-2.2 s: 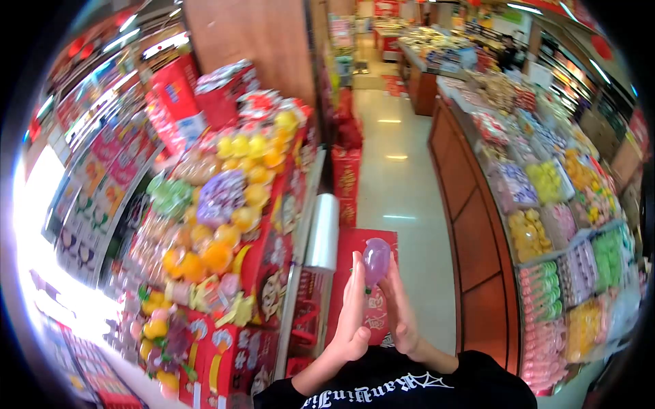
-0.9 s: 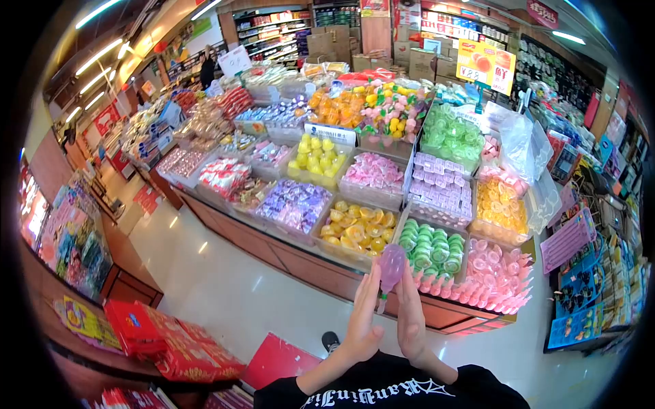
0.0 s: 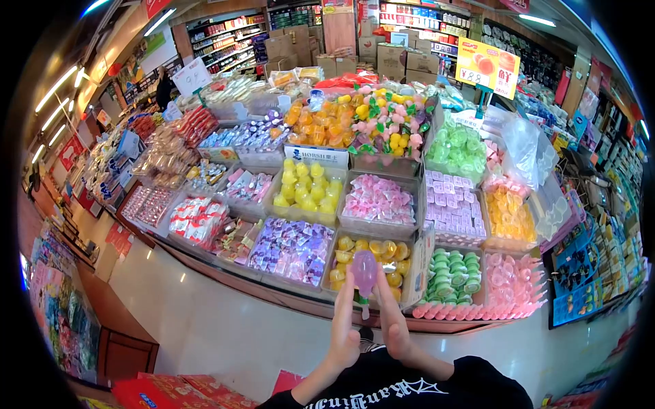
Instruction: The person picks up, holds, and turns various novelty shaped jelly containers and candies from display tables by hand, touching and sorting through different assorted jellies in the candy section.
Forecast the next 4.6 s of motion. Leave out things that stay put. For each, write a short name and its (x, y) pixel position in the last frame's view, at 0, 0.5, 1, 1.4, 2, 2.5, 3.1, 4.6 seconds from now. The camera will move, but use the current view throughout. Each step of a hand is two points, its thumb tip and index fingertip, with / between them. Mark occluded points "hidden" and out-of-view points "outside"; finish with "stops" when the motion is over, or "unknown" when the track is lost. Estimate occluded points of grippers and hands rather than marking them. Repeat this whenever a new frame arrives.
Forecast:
purple fruit-shaped jelly with green leaf: (364, 273) (384, 194) (397, 165) (401, 116) (407, 96) hidden hidden hidden
right hand: (398, 326)/(379, 272) (416, 234)/(403, 202) (407, 178)/(408, 169) (410, 111)/(406, 116) (415, 92)/(413, 92) (379, 92)/(373, 100) (360, 173)/(343, 184) unknown

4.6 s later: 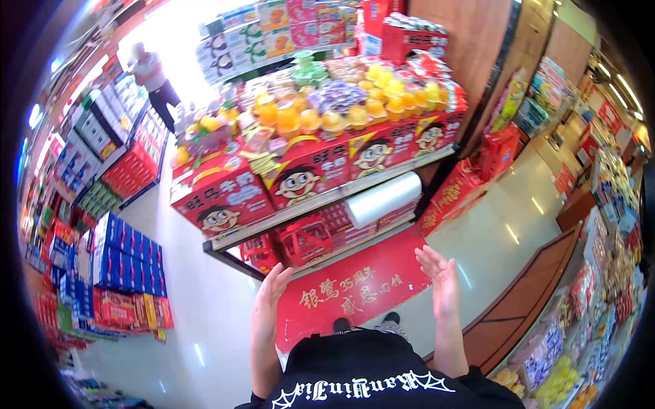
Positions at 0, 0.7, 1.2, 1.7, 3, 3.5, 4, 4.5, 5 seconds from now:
purple fruit-shaped jelly with green leaf: hidden (210, 143) (210, 143) (210, 143) (486, 259) (517, 342) (563, 348) (561, 363) (556, 403)
left hand: (263, 284)/(281, 266) (193, 231)/(207, 223) (173, 158)/(189, 154) (183, 140)/(191, 135) (457, 293)/(492, 244) (507, 355)/(530, 335) (557, 349)/(575, 340) (564, 355)/(573, 355) (560, 400)/(565, 405)
right hand: (454, 258)/(426, 247) (302, 156)/(282, 165) (240, 119)/(228, 134) (224, 126)/(219, 139) (475, 294)/(491, 269) (514, 358)/(520, 349) (564, 357)/(567, 355) (568, 365)/(562, 371) outside

